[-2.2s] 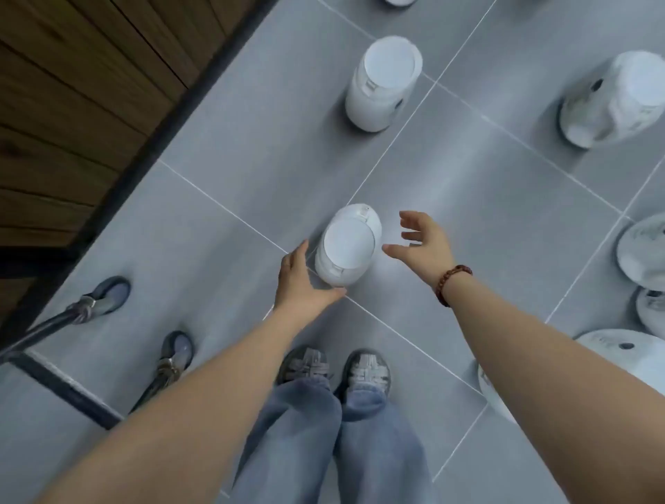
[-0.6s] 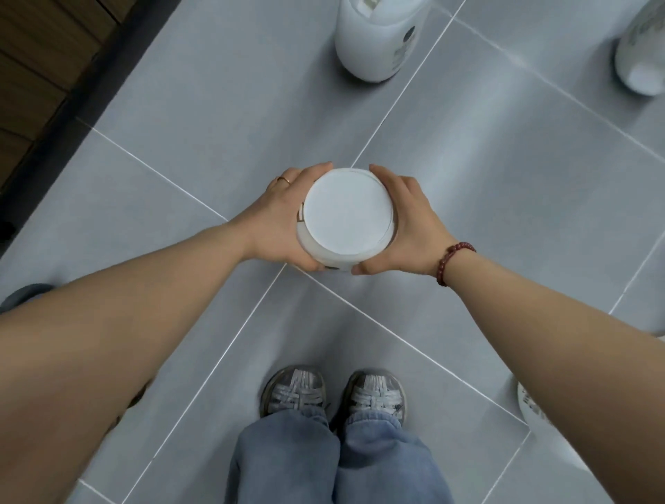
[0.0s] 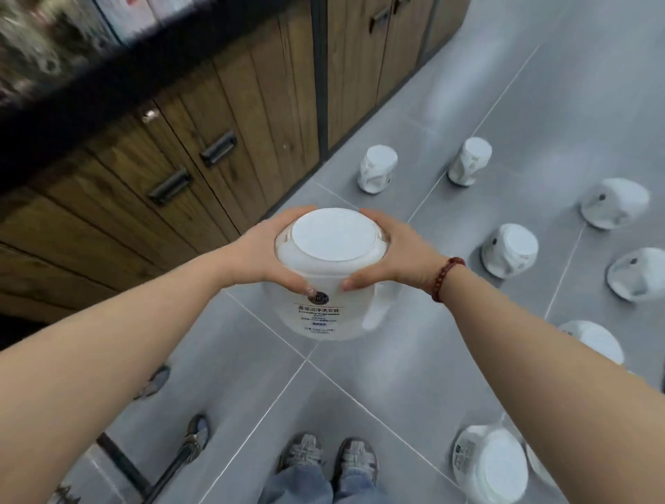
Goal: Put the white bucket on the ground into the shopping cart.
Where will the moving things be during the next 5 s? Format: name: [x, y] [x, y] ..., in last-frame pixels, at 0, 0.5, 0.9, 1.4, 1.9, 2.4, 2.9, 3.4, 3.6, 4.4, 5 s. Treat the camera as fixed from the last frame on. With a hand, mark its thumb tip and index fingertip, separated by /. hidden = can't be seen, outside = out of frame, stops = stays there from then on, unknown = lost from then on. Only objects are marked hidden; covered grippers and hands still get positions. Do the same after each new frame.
white plastic detergent bucket: [332, 270] hidden hidden hidden hidden outside outside outside outside outside outside

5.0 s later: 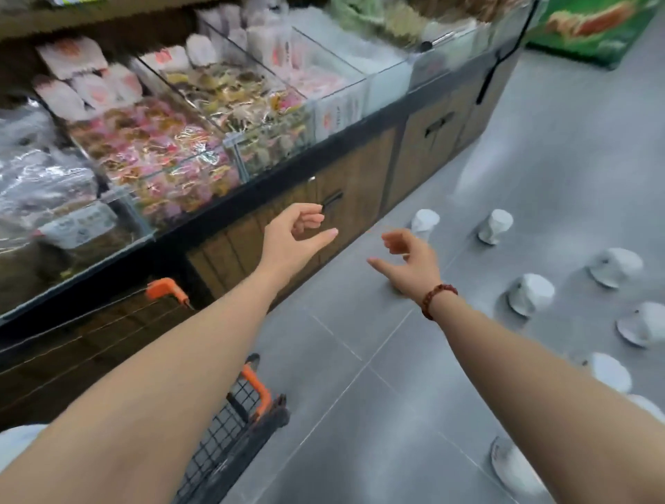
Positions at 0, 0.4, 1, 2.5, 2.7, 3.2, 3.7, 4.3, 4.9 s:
white plastic detergent bucket: [413, 273] [413, 273] [413, 273] [417, 268] [417, 267] [428, 225] [461, 115] [478, 22] [366, 73]
left hand: [335, 233]/[322, 215] [422, 216]/[412, 197] [444, 193]/[436, 180] [424, 283]/[407, 260] [420, 281]/[405, 258] [428, 234]/[415, 219] [454, 124]/[448, 102] [466, 27]/outside [361, 83]/[310, 32]
right hand: [367, 260]/[380, 242] [467, 230]/[477, 214] [480, 209]/[484, 193] [424, 278]/[415, 255] [425, 276]/[416, 255] [437, 234]/[429, 214] [471, 121]/[465, 102] [480, 29]/outside [370, 76]/[334, 29]

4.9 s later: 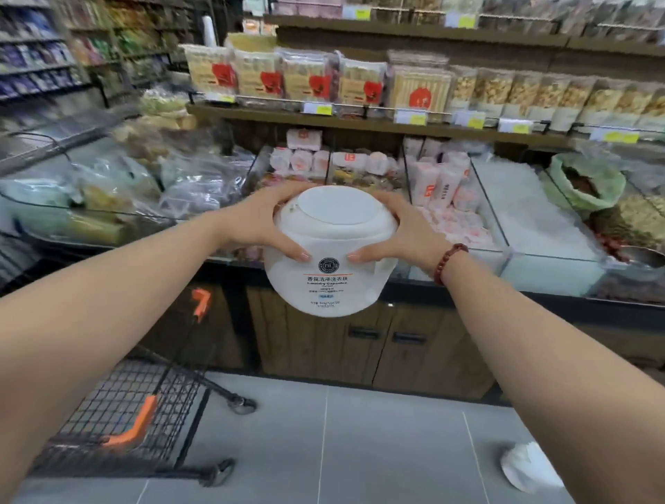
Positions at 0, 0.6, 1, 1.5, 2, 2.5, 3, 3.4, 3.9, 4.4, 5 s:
white plastic detergent bucket: [332, 250] [35, 257] [58, 261] [91, 276] [107, 305] [119, 317] [113, 313] [82, 307] hidden hidden hidden
left hand: [311, 257]/[325, 193] outside/[44, 207] [35, 278]/[61, 227] [74, 296]/[105, 256] [88, 332]/[124, 292] [100, 343]/[133, 303] [101, 335]/[127, 299] [118, 296]/[141, 274] [209, 313]/[238, 287] [412, 422]/[441, 382] [564, 404]/[572, 376]
right hand: [352, 255]/[362, 199] [62, 263]/[94, 209] [63, 272]/[101, 227] [86, 290]/[124, 259] [104, 332]/[145, 297] [116, 347]/[155, 311] [118, 340]/[158, 312] [136, 293]/[159, 279] [225, 313]/[261, 302] [447, 467]/[499, 467] [615, 452]/[657, 463]

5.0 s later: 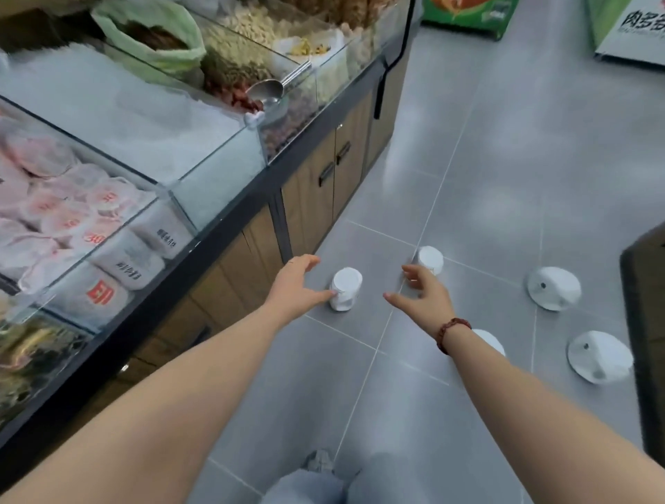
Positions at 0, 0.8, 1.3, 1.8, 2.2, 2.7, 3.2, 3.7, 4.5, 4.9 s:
white plastic detergent bucket: [345, 289] [345, 289] [345, 289] [346, 288] [347, 281] [353, 235] [359, 134] [373, 102] [54, 461] hidden
left hand: [337, 291]/[320, 258] [348, 260]/[328, 248] [352, 294]/[331, 276] [355, 294]/[331, 278] [352, 291]/[333, 266] [354, 242]/[340, 210] [365, 133]/[350, 98] [391, 101]/[357, 38] outside unknown
right hand: [385, 293]/[400, 268] [376, 242]/[380, 232] [361, 285]/[354, 263] [356, 291]/[341, 268] [359, 284]/[346, 262] [366, 239]/[356, 212] [376, 137]/[367, 105] [407, 102]/[380, 53] [141, 458]/outside unknown

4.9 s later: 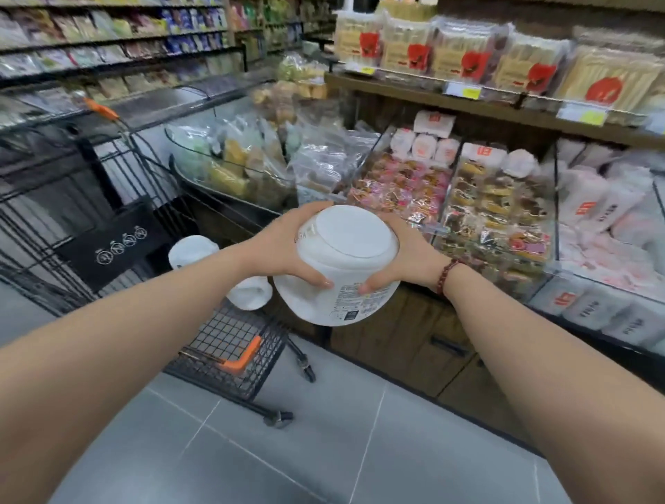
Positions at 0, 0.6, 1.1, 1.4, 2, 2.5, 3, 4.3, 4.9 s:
white plastic detergent bucket: [341, 265] [249, 221] [215, 220] [185, 224] [194, 274] [196, 288] [187, 288] [166, 276] [151, 262]
left hand: [333, 281]/[338, 206] [248, 237]/[247, 192] [215, 231]/[218, 203] [185, 238]/[211, 215] [182, 292]/[217, 267] [176, 306]/[213, 280] [169, 308]/[207, 281] [153, 300]/[195, 272] [139, 283]/[177, 257]
right hand: [367, 287]/[367, 224] [265, 239]/[268, 202] [229, 238]/[235, 207] [197, 249]/[219, 218] [185, 299]/[229, 279] [189, 317]/[230, 293] [185, 298]/[219, 293] [166, 305]/[195, 272] [150, 289]/[176, 258]

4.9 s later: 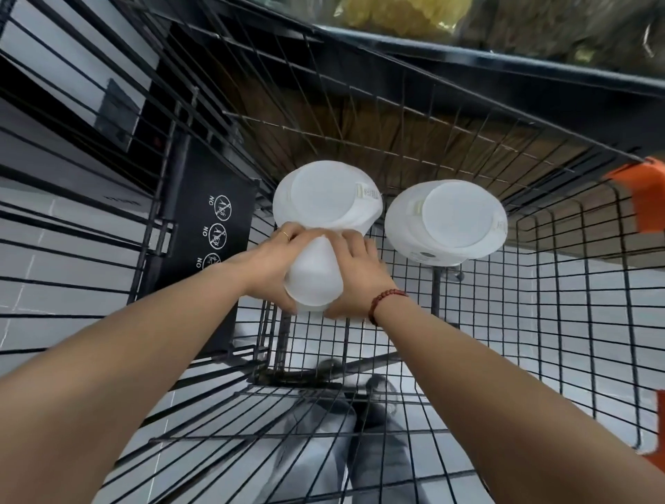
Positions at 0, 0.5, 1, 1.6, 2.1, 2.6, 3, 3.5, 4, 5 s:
white plastic detergent bucket: [314, 273] [333, 282] [401, 370] hidden hidden hidden hidden hidden hidden hidden
left hand: [302, 312]/[325, 230] [321, 297]/[325, 230] outside outside outside outside outside outside outside outside
right hand: [324, 312]/[325, 233] [355, 298]/[376, 230] outside unknown

